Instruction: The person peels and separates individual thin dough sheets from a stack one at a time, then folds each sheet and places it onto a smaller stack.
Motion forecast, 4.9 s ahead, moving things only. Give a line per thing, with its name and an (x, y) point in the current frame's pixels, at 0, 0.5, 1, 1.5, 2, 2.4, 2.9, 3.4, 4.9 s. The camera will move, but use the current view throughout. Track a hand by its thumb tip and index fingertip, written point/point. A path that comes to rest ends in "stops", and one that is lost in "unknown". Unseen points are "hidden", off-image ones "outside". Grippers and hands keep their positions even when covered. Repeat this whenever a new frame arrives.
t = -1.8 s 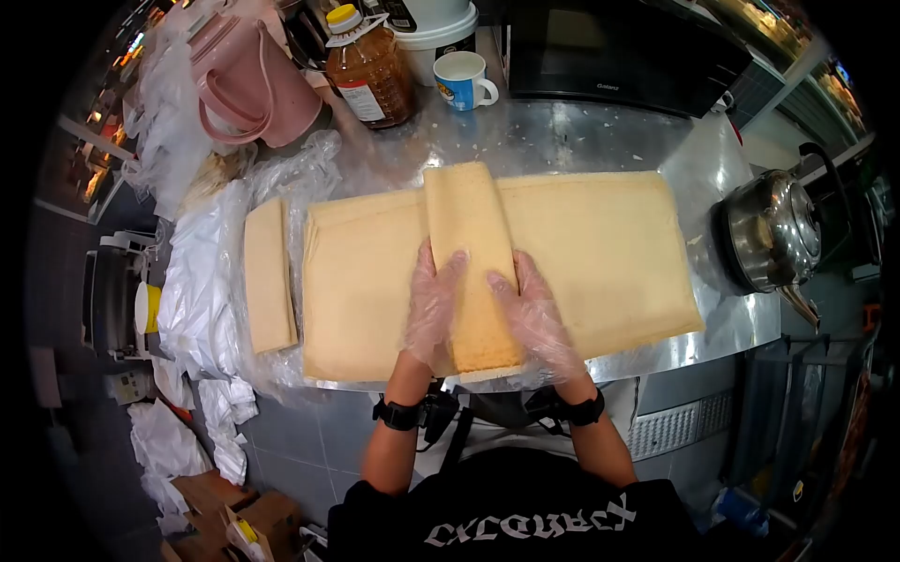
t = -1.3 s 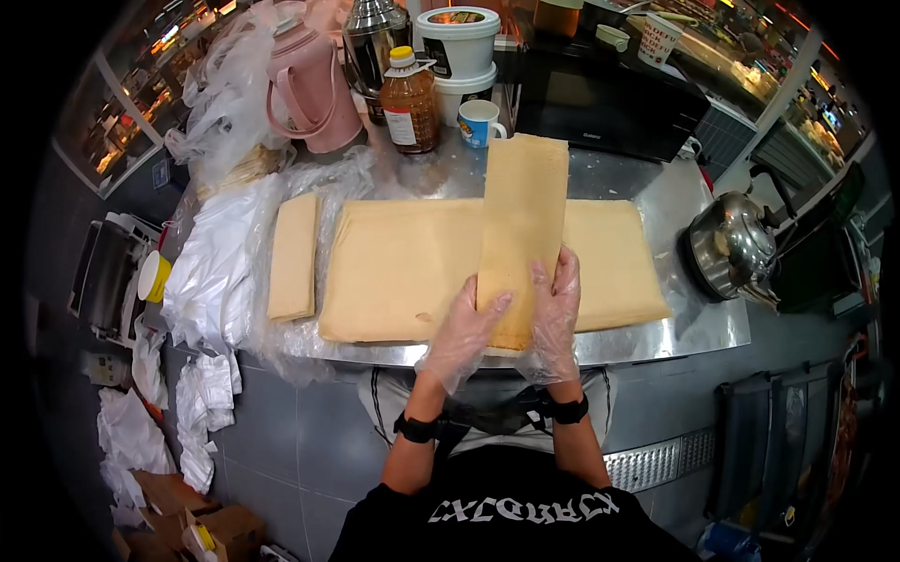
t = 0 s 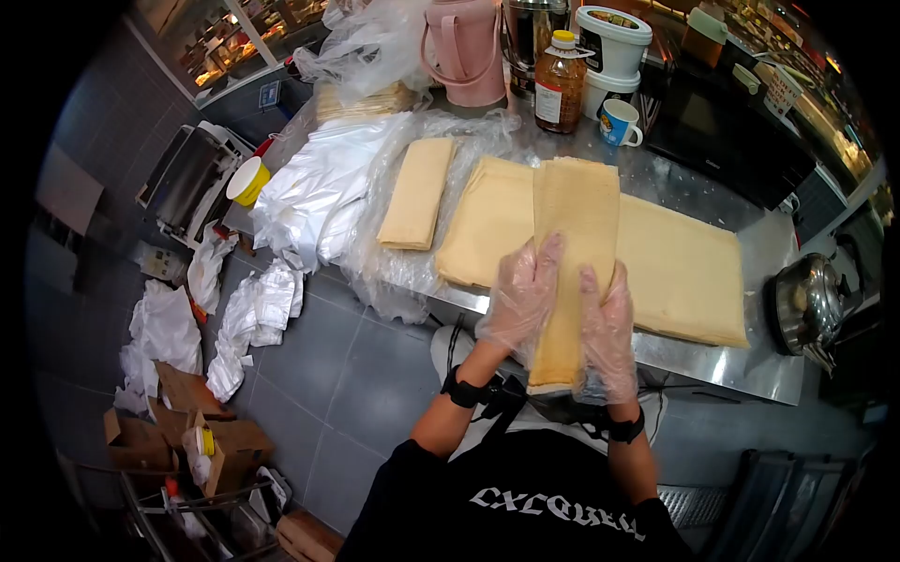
folded dough sheet: (572, 267) (642, 271) (624, 272) (410, 220) (396, 204) (397, 175) (424, 178) (429, 171) (426, 186)
left hand: (559, 250)/(556, 238) (414, 222)/(382, 217) (408, 198)/(389, 189) (395, 167)/(410, 155) (385, 152)/(387, 150) (382, 173)/(374, 191) (400, 182)/(399, 185) (410, 196)/(401, 201) (445, 193)/(439, 170)
right hand: (588, 269)/(587, 266) (662, 273)/(655, 266) (631, 268)/(618, 259) (440, 201)/(441, 199) (396, 118)/(419, 126) (413, 146)/(437, 149) (417, 191)/(439, 183) (418, 214)/(434, 197) (633, 264)/(619, 255)

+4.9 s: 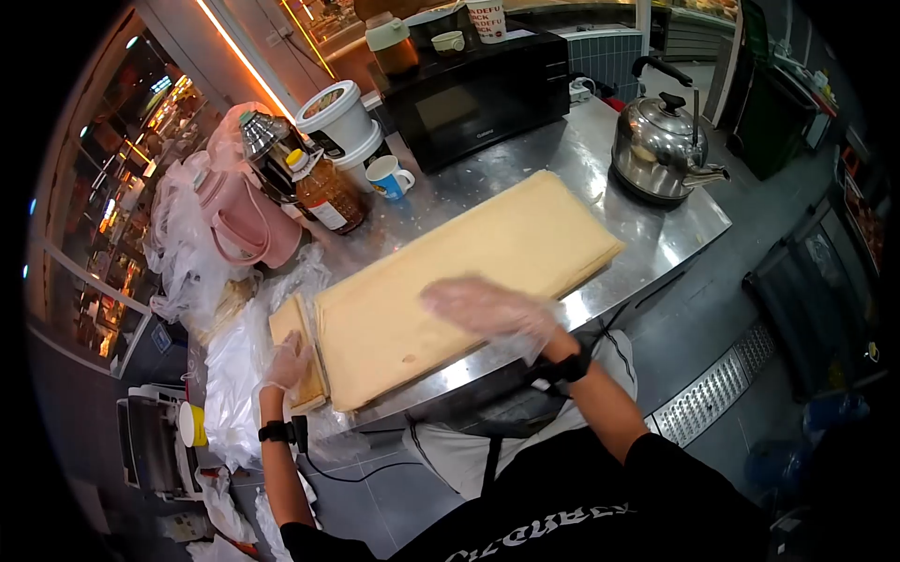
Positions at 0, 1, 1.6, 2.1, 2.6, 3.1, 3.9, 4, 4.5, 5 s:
left hand: (308, 347)/(294, 332) (569, 246)/(558, 215) (550, 214)/(548, 216) (550, 224)/(515, 191) (539, 203)/(511, 192) (537, 205)/(514, 189) (549, 234)/(530, 200) (562, 258)/(547, 227) (581, 262)/(576, 260) (584, 260)/(578, 262)
right hand: (430, 306)/(428, 301) (589, 202)/(588, 217) (575, 192)/(577, 205) (574, 191)/(572, 204) (561, 188)/(543, 182) (542, 184)/(540, 182) (588, 213)/(592, 217) (602, 242)/(603, 238) (628, 241)/(623, 234) (626, 246)/(627, 245)

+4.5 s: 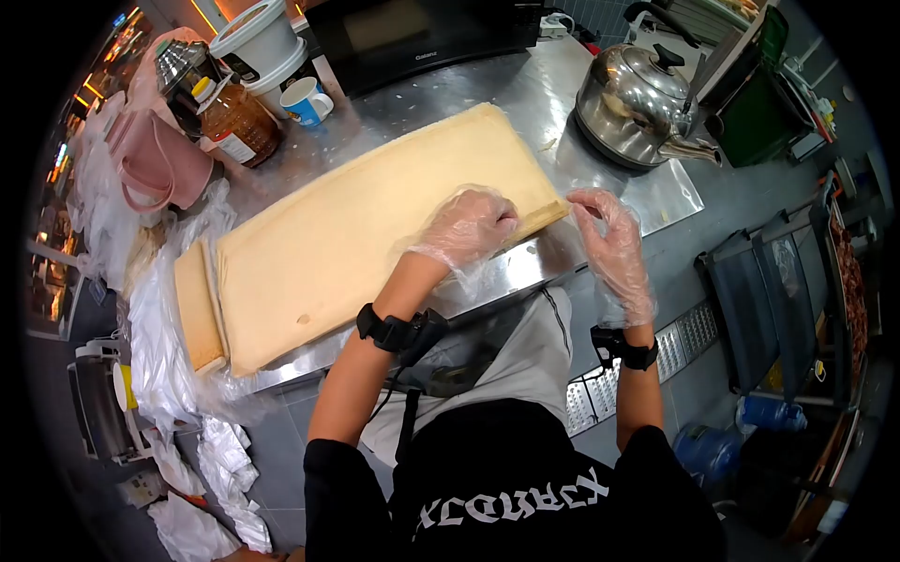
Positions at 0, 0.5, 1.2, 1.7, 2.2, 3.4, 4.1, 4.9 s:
left hand: (512, 224)/(508, 219) (516, 223)/(509, 222) (536, 224)/(524, 221) (533, 218)/(524, 215) (533, 216)/(529, 215) (276, 285)/(281, 279) (317, 295)/(303, 266) (228, 333)/(219, 318)
right hand: (578, 209)/(573, 198) (574, 215)/(576, 213) (577, 244)/(571, 225) (581, 239)/(575, 223) (579, 211)/(579, 220) (297, 276)/(295, 272) (476, 228)/(488, 220) (501, 242)/(500, 224)

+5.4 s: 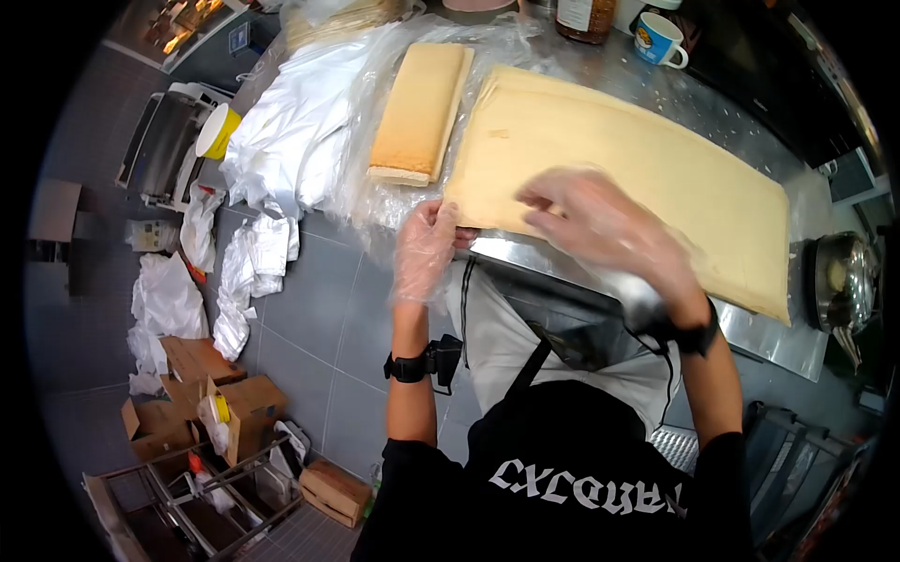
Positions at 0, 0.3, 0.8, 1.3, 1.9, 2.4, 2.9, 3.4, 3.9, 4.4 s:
large thin dough sheet: (626, 171) (633, 164) (634, 161) (637, 170) (641, 168) (639, 168) (644, 174) (631, 180) (645, 182) (632, 178)
left hand: (452, 201)/(457, 208) (446, 200)/(459, 214) (436, 215)/(434, 208) (442, 217)/(441, 209) (460, 195)/(463, 185) (455, 212)/(454, 203) (498, 140)/(475, 159) (525, 126)/(513, 127) (614, 177)/(598, 170) (501, 121)/(474, 105)
right hand: (542, 220)/(534, 204) (472, 214)/(481, 204) (490, 196)/(503, 196) (502, 187)/(501, 185) (466, 209)/(496, 212) (494, 182)/(505, 179) (499, 203)/(502, 199) (611, 233)/(627, 221) (641, 168)/(613, 188) (600, 137)/(602, 148)

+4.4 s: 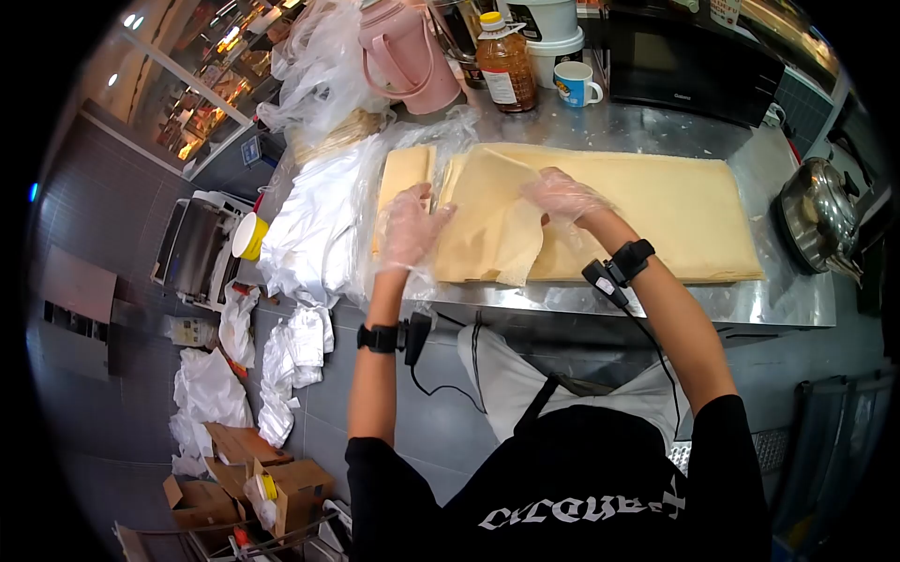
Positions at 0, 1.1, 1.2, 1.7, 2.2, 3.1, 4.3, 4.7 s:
large thin dough sheet: (598, 214) (588, 221) (589, 220) (584, 223) (583, 218) (599, 211) (617, 219) (644, 203)
left hand: (449, 201)/(431, 193) (430, 210)/(440, 231) (439, 221)/(440, 243) (438, 255)/(440, 259) (438, 233)/(446, 227) (486, 223)/(486, 201) (572, 220)/(556, 225) (533, 232)/(527, 201)
right hand: (521, 190)/(533, 197) (458, 194)/(468, 208) (472, 197)/(477, 211) (456, 262)/(468, 254) (461, 244)/(471, 242) (490, 200)/(508, 199) (658, 192)/(662, 206) (680, 139)/(676, 150)

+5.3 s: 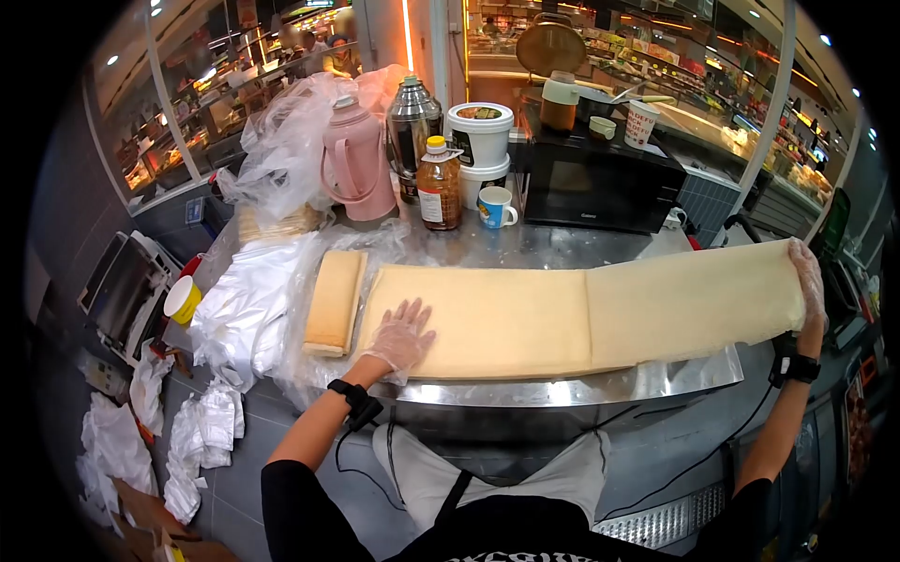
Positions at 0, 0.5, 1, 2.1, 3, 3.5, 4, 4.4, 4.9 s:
large thin dough sheet: (675, 305) (763, 286) (722, 223) (486, 306) (496, 332) (493, 328) (492, 327) (494, 327) (501, 330)
right hand: (794, 243)/(785, 243) (882, 264)/(879, 232) (738, 107)/(725, 94) (445, 220)/(446, 213) (514, 309)/(522, 310) (500, 295)/(502, 301) (501, 306)/(510, 290) (508, 346)/(518, 329) (580, 323)/(595, 302)

